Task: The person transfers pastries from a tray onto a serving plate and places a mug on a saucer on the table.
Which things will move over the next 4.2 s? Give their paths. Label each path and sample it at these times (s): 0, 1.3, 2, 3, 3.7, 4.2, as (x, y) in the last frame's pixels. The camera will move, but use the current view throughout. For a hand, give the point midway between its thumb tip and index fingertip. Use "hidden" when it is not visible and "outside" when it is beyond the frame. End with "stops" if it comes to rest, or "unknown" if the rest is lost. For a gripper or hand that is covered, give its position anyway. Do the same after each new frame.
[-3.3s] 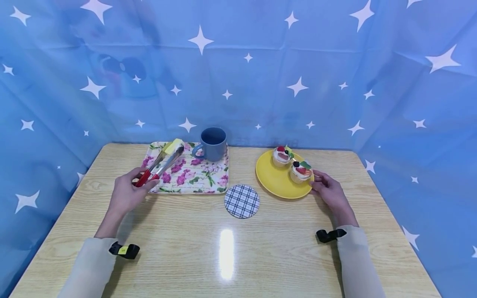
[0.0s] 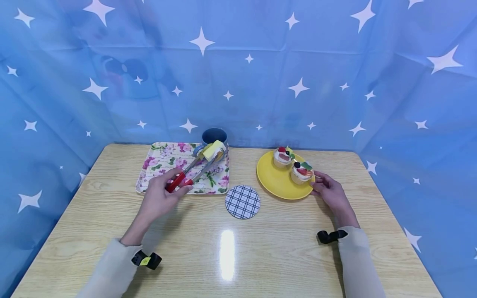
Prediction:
metal tongs with red handles: (187, 177) (211, 186) (223, 189) (242, 191) (253, 192) (256, 194)
yellow rectangular cake slice: (215, 151) (239, 164) (251, 168) (270, 175) (280, 178) (281, 182)
left hand: (194, 180) (218, 189) (230, 192) (248, 194) (259, 194) (262, 197)

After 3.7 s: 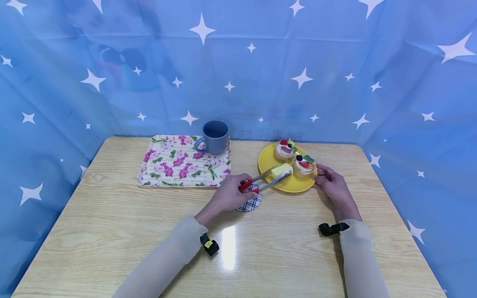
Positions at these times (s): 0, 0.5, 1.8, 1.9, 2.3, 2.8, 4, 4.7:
left hand: (261, 188) (264, 191) (264, 192) (265, 192) (268, 195) (267, 195) (260, 189) (252, 190)

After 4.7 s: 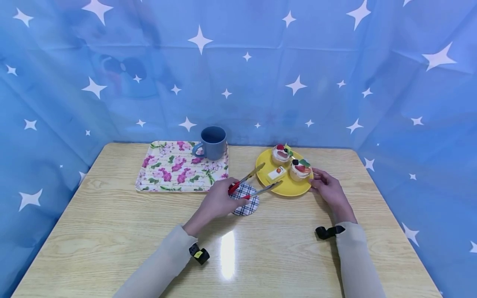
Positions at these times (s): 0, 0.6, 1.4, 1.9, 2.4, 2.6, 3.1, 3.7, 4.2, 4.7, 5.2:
metal tongs with red handles: (244, 190) (235, 189) (217, 186) (204, 187) (191, 189) (187, 190) (178, 196) (167, 199) (156, 201) (147, 203) (146, 205)
left hand: (250, 193) (240, 189) (222, 187) (210, 189) (198, 191) (193, 192) (184, 198) (172, 200) (161, 203) (152, 206) (152, 210)

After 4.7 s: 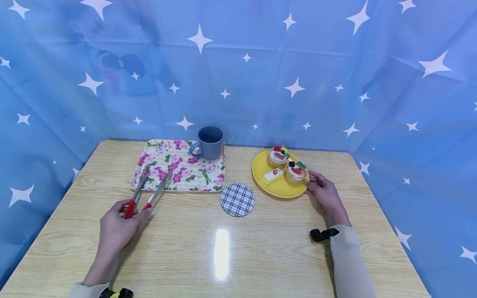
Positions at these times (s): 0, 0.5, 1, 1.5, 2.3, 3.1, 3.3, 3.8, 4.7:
left hand: (146, 205) (147, 209) (148, 212) (147, 209) (144, 194) (160, 176) (168, 173) (178, 169) (192, 163)
right hand: (313, 176) (313, 176) (314, 176) (313, 175) (315, 178) (313, 186) (310, 189) (299, 197) (276, 201)

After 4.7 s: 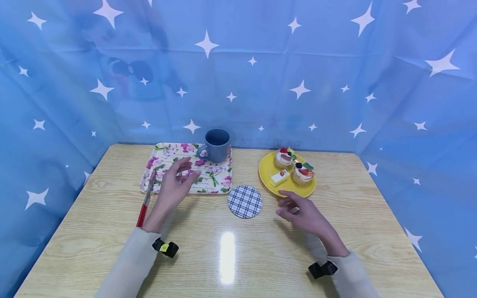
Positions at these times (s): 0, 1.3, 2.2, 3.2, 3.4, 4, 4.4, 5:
blue mug: (218, 146) (218, 146) (218, 146) (220, 144) (218, 145) (216, 150) (218, 153) (219, 156)
left hand: (200, 165) (210, 149) (210, 152) (210, 151) (208, 153) (206, 158) (208, 162) (209, 165)
right hand: (284, 202) (261, 203) stops

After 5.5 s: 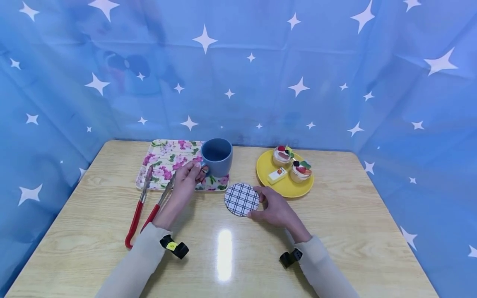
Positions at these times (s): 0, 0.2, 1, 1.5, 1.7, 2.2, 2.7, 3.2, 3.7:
blue mug: (217, 157) (217, 159) (223, 166) (232, 173) (236, 177) (242, 184) stops
left hand: (207, 168) (205, 171) (212, 178) (220, 185) (224, 188) (232, 194) (234, 197) (228, 193) (211, 183)
right hand: (257, 201) (257, 201) (256, 201) (256, 201) (256, 201) (256, 203) (256, 204) (260, 204) (274, 202)

